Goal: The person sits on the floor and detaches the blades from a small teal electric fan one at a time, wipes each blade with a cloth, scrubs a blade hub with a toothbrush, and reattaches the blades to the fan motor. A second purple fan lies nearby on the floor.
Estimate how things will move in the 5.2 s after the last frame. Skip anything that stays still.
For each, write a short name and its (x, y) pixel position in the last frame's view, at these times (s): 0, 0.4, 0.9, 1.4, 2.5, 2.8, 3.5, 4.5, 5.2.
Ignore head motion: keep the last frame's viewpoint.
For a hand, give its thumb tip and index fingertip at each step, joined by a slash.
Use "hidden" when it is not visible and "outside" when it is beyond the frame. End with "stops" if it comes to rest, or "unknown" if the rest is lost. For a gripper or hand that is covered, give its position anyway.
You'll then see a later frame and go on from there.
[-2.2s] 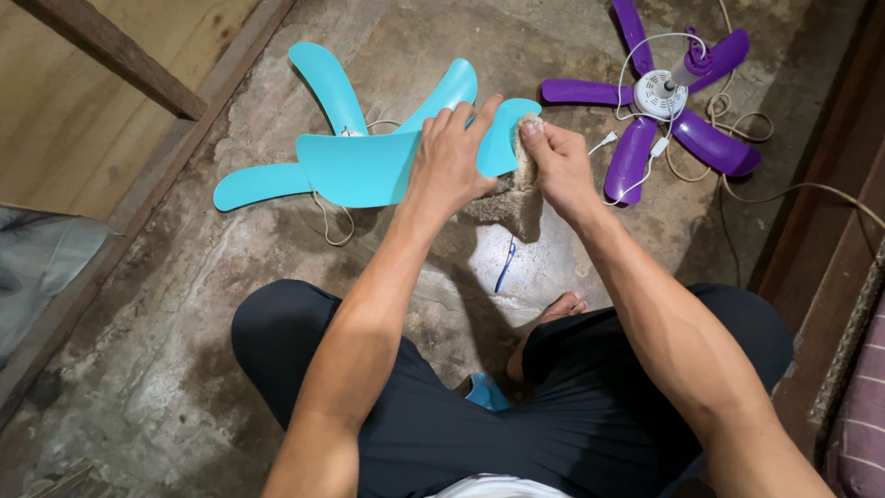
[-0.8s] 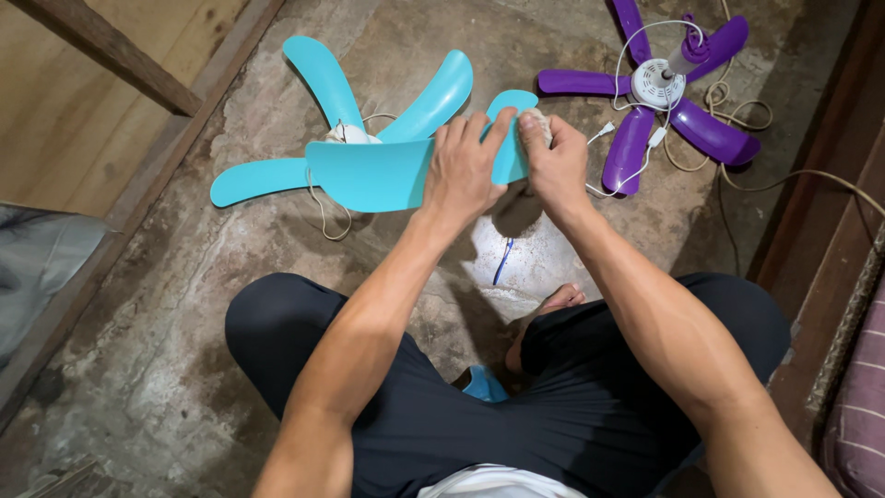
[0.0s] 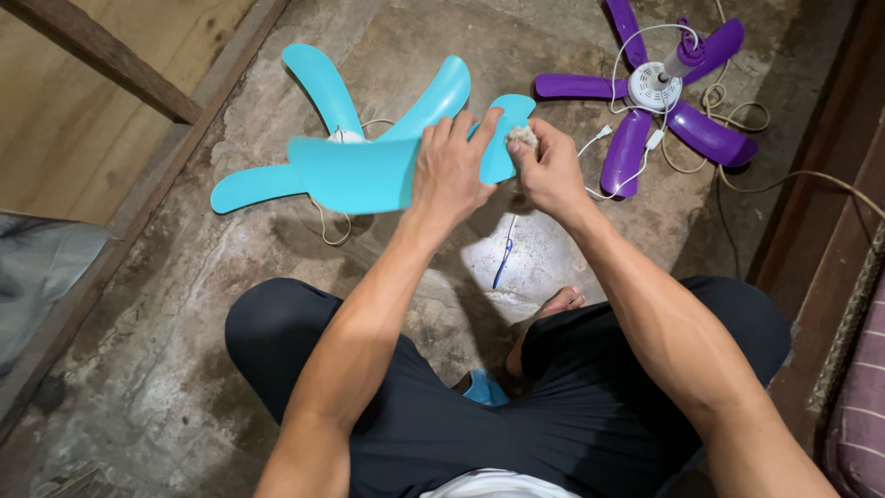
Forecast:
teal fan blade: (393, 173) (396, 178) (404, 159) (388, 161) (392, 159) (402, 174) (383, 167) (409, 185) (478, 180)
beige cloth: (523, 141) (524, 140) (554, 139) (517, 138) (528, 151) (533, 131) (518, 151) (523, 163) (529, 133)
left hand: (487, 178)/(499, 109) (494, 182)/(501, 109) (490, 170)/(492, 92) (481, 161)/(484, 91) (490, 173)/(502, 106) (497, 181)/(501, 106) (480, 171)/(488, 103) (502, 168)/(488, 100) (476, 127)/(483, 103)
right hand: (511, 142)/(508, 143) (513, 134)/(510, 136) (576, 112)/(566, 97) (510, 144)/(505, 124) (519, 152)/(511, 145) (521, 126)/(519, 139) (510, 156)/(502, 153) (543, 105)/(519, 119) (572, 90)/(533, 87)

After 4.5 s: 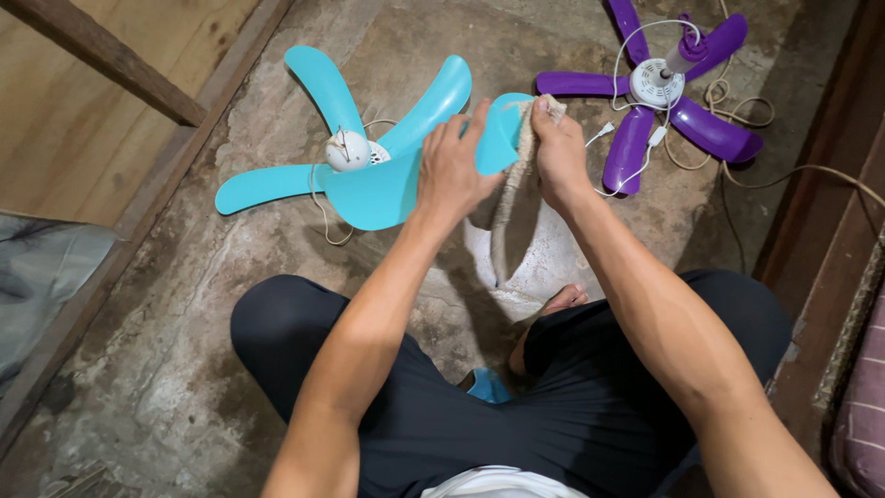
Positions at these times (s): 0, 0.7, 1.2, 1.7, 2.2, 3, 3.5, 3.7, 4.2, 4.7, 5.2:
teal fan blade: (409, 183) (478, 177) (485, 213) (492, 197) (478, 200) (472, 214) (466, 217) (469, 221) stops
beige cloth: (523, 159) (528, 129) (505, 105) (552, 112) (506, 101) (530, 129) (510, 137) (506, 138) (508, 126) (511, 144) (508, 151)
left hand: (502, 164)/(487, 96) (475, 124)/(481, 99) (494, 141)/(485, 112) (509, 138)/(494, 120) (481, 122)/(476, 99) (498, 134)/(497, 107) (488, 138)/(481, 106) (487, 142)/(482, 110) (483, 150)/(482, 115) (489, 156)/(490, 121) (485, 157)/(488, 119)
right hand: (542, 101)/(518, 115) (570, 84)/(531, 83) (509, 119)/(508, 76) (550, 81)/(530, 95) (558, 67)/(511, 54) (530, 101)/(518, 104) (516, 100)/(514, 110) (514, 97)/(507, 110) (526, 102)/(526, 83) (520, 117)/(515, 115) (515, 124)/(510, 118)

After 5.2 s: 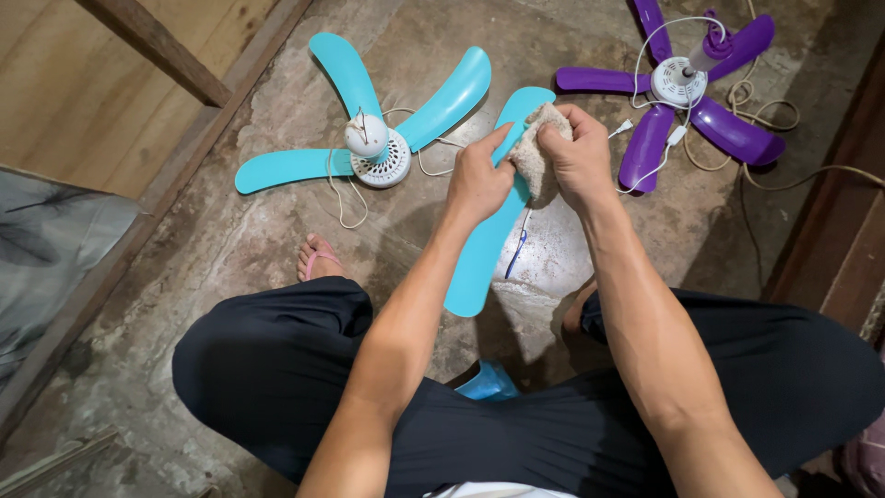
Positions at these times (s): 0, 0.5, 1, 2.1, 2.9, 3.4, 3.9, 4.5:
teal fan blade: (489, 225) (495, 219) (496, 219) (490, 227) (525, 186) stops
beige cloth: (535, 149) (548, 146) (538, 150) (529, 164) (529, 210) (527, 219) stops
left hand: (510, 156)/(515, 119) (518, 143)/(512, 108) (509, 151)/(507, 117) (501, 169)/(491, 147) (473, 208)/(453, 172) (461, 158)/(430, 106) (452, 167)/(423, 122) unknown
right hand: (542, 125)/(537, 119) (579, 107)/(548, 99) (550, 118)/(537, 117) (529, 152)/(529, 139) (519, 229)/(517, 198) (547, 159)/(562, 109) (549, 172)/(571, 131) (552, 175)/(574, 136)

